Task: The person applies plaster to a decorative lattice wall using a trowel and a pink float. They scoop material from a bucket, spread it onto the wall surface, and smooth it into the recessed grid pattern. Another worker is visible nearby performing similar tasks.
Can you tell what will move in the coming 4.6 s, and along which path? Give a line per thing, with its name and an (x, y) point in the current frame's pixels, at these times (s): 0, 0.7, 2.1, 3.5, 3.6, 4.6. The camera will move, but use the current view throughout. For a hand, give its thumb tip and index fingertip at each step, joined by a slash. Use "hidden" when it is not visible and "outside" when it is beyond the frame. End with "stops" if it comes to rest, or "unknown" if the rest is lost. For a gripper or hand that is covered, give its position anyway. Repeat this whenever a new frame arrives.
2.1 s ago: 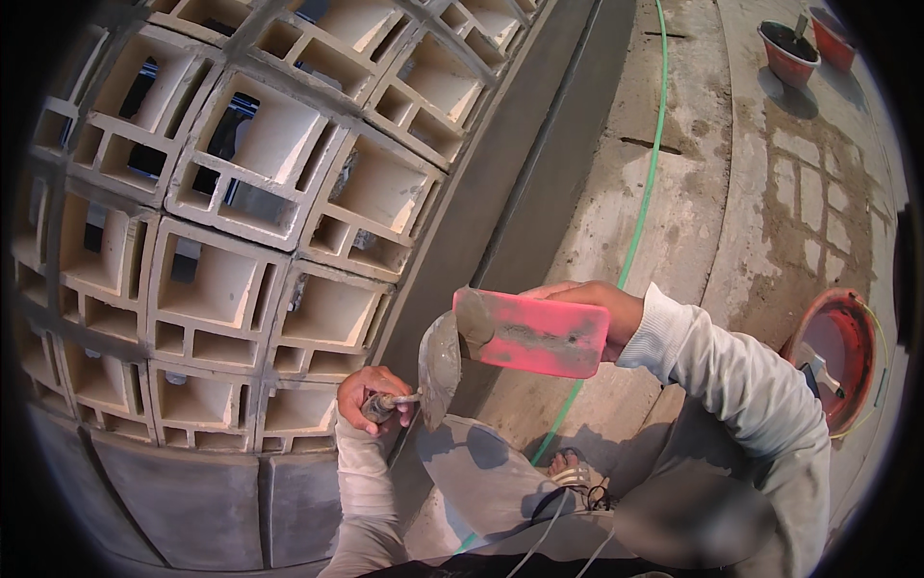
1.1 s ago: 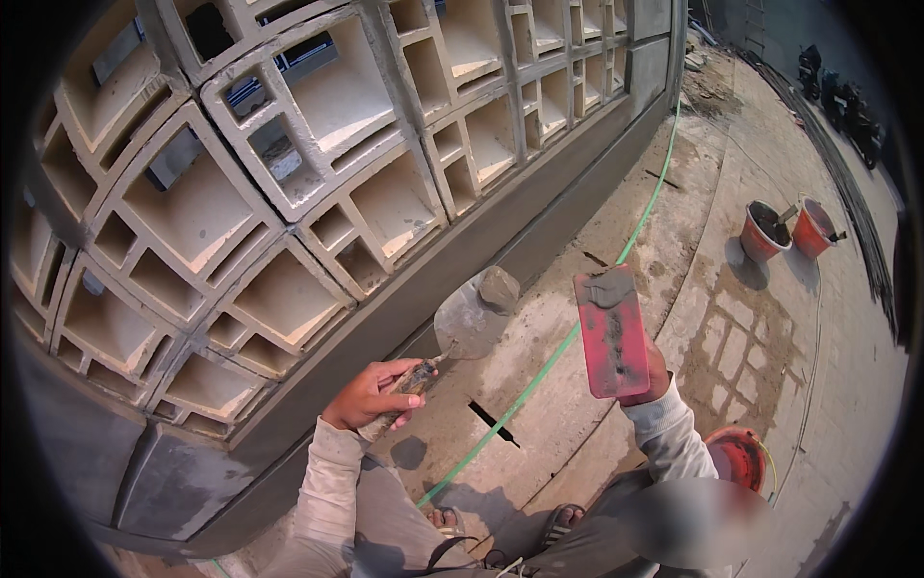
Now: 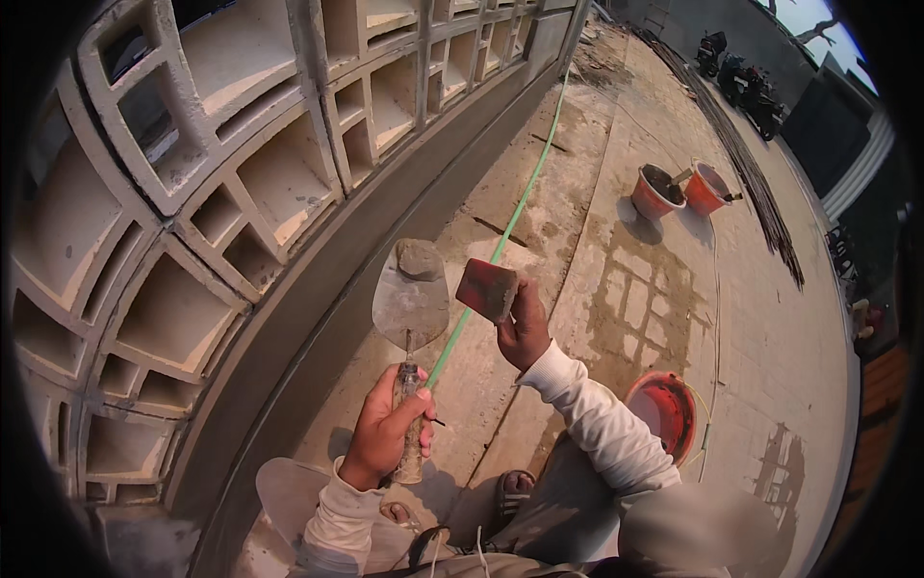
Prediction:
metal trowel with wooden handle: (410, 329) (424, 340) (384, 322) (411, 328) (415, 326) (401, 322)
pink plastering float: (487, 290) (493, 288) (494, 301) (490, 313) (494, 312) (481, 278)
left hand: (425, 393)/(425, 380) (450, 417)/(448, 394) (407, 400)/(404, 379) (435, 404)/(422, 378) (438, 401)/(426, 376) (418, 398)/(402, 369)
right hand: (501, 306)/(499, 277) (500, 298)/(484, 270) (517, 291)/(490, 300) (507, 308)/(489, 305) (511, 308)/(492, 303) (501, 283)/(478, 249)

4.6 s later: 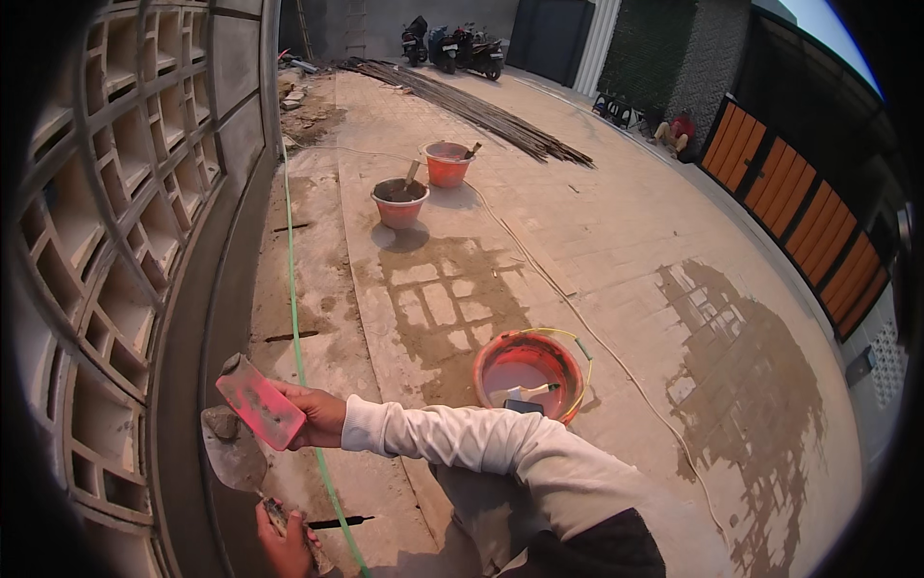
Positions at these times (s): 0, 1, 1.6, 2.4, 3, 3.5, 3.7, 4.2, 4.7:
metal trowel with wooden handle: (244, 470) (266, 452) (282, 443) (280, 435) (285, 435) (274, 442) (276, 443) (260, 452) (254, 462)
pink plastering float: (260, 403) (267, 386) hidden hidden hidden hidden (48, 375) (260, 380) (319, 421)
left hand: (298, 517)/(277, 503) (314, 492)/(296, 477) (326, 474)/(303, 454) (331, 473)/(307, 454) (336, 474)/(313, 454) (328, 484)/(304, 462) (331, 486)/(304, 465) (319, 499)/(300, 479) (312, 514)/(293, 501)
right hand: (270, 399)/(246, 381) (290, 392)/(259, 370) unknown

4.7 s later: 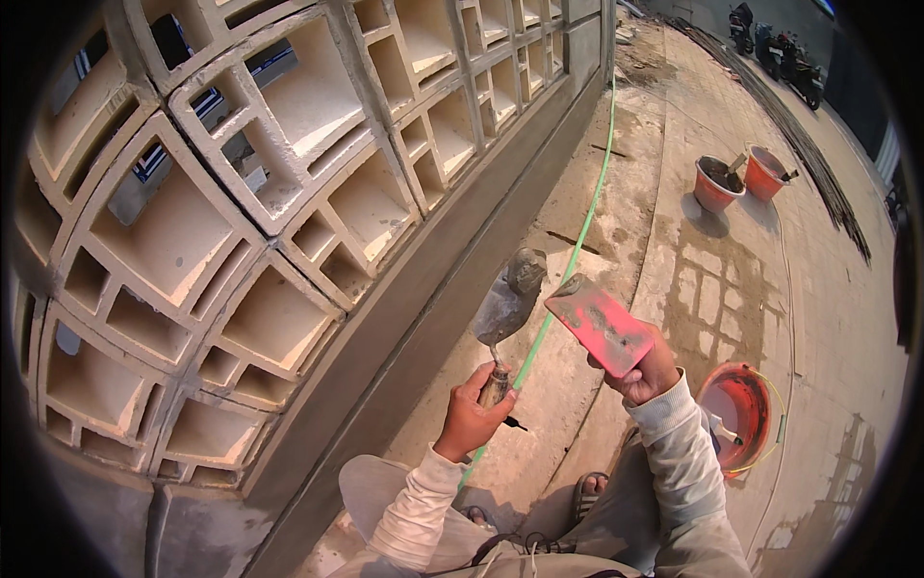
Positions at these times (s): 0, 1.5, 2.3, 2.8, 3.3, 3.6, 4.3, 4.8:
metal trowel with wooden handle: (501, 321) (498, 323) (524, 321) stops
pink plastering float: (599, 325) (608, 302) (233, 55) (216, 59) (219, 49) (204, 25) (211, 68) (198, 114)
left hand: (514, 394)/(506, 372) (517, 391)/(510, 372) (543, 372)/(548, 355) stops
right hand: (617, 322)/(593, 327) (624, 314)/(603, 289) (285, 37)/(214, 37) (263, 40)/(196, 50) (272, 25)/(200, 48) outside/(180, 9) (217, 47)/(191, 49) (208, 92)/(183, 83)

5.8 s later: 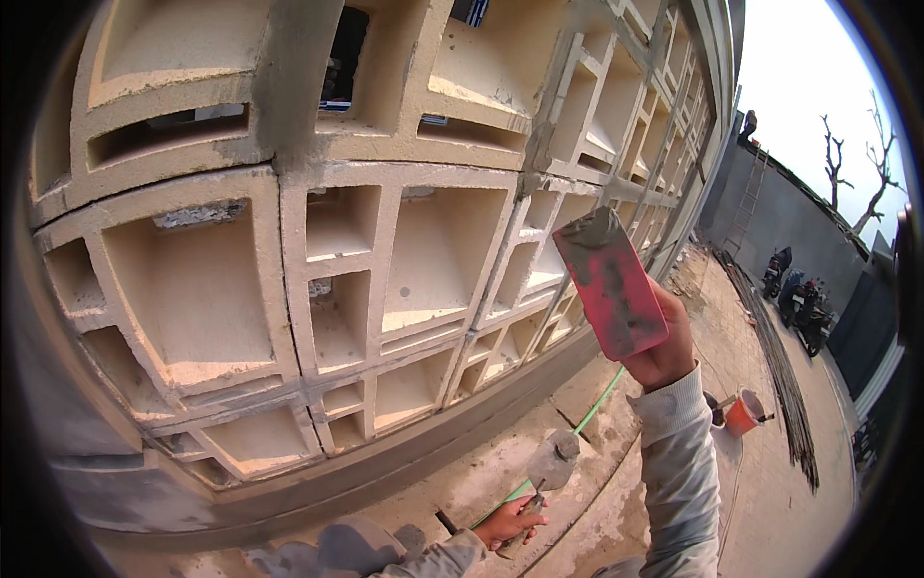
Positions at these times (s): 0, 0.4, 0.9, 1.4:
pink plastering float: (609, 283) (570, 287) (553, 222) (549, 217)
right hand: (635, 274)/(603, 249) (597, 286)/(578, 251) (579, 244)/(572, 214) (572, 233)/(563, 209)

